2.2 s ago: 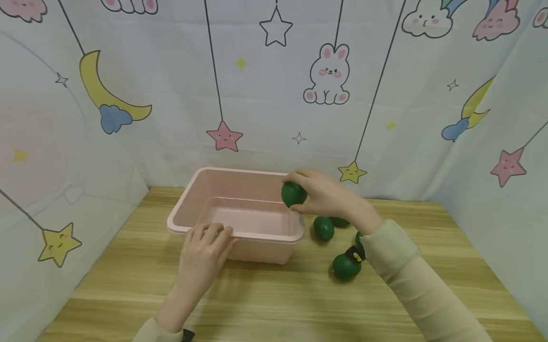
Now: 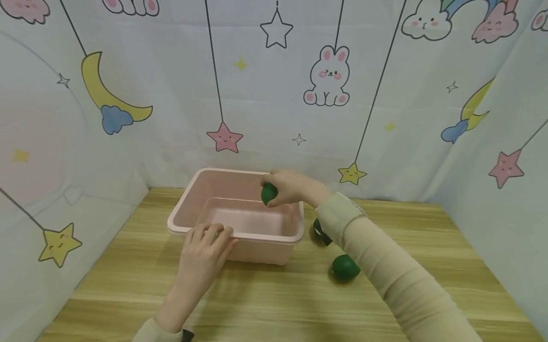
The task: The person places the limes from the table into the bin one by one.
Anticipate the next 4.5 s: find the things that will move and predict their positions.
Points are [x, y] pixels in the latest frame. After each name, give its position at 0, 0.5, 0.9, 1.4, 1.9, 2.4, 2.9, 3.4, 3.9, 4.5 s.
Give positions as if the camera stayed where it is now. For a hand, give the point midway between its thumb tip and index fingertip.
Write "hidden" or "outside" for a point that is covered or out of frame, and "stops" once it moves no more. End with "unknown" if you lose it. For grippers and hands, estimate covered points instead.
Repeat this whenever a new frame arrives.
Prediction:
green lime: [270, 194] [267, 196] [281, 230] stops
right hand: [260, 196] [259, 198] [259, 196] [263, 196] [267, 194] [268, 194] [270, 194] [273, 198] [275, 204] [284, 208]

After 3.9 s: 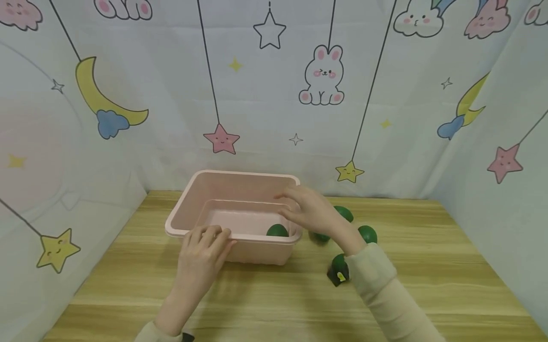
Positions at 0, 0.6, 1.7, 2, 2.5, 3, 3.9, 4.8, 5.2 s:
right hand: [272, 204] [280, 208] [298, 222] [302, 226] [309, 232] [314, 237] [320, 241] [326, 250] [326, 252]

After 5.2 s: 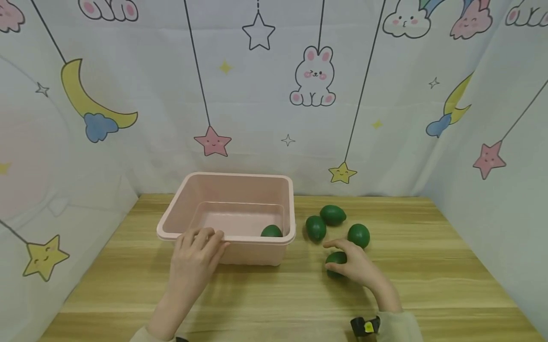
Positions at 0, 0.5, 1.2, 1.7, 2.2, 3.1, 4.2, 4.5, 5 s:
green lime: [337, 264] [337, 264] [338, 265] [337, 265] [337, 265] [336, 260] [332, 253] [331, 251] [330, 247]

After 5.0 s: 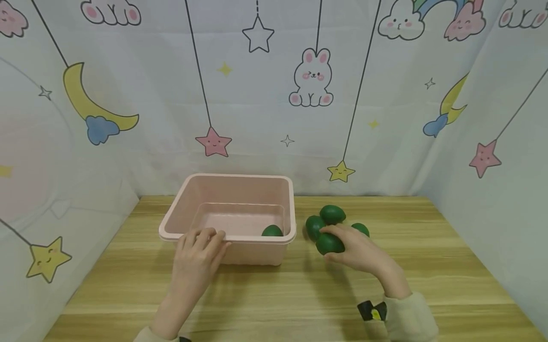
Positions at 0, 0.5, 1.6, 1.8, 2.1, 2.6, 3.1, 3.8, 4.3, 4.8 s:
green lime: [330, 244] [326, 238] [314, 227] [311, 225] [310, 222] [312, 212] [306, 203] [293, 195] [286, 193] [281, 194]
right hand: [317, 242] [313, 238] [300, 227] [297, 225] [297, 222] [298, 212] [293, 204] [280, 195] [274, 194] [271, 196]

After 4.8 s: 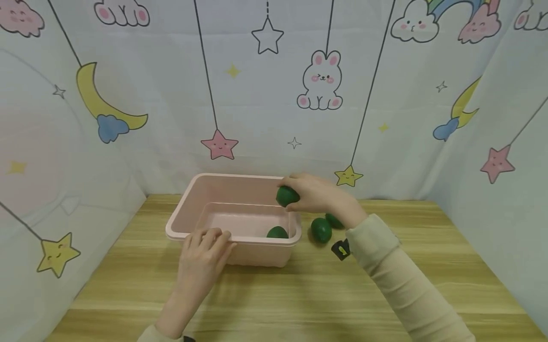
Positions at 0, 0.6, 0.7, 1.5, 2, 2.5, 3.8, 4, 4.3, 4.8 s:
green lime: [288, 197] [279, 199] [276, 200] [273, 207] [274, 210] [247, 223] stops
right hand: [277, 198] [270, 201] [269, 202] [268, 208] [270, 212] [266, 208] [273, 202] [274, 203] [279, 205] [288, 205]

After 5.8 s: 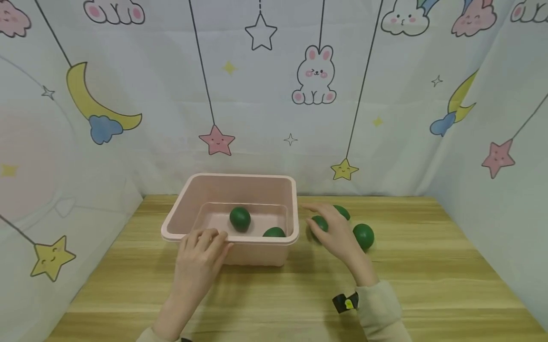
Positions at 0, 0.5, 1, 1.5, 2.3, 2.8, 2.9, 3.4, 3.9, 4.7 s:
right hand: [300, 212] [310, 217] [319, 219] [330, 220] [349, 220] [351, 225] stops

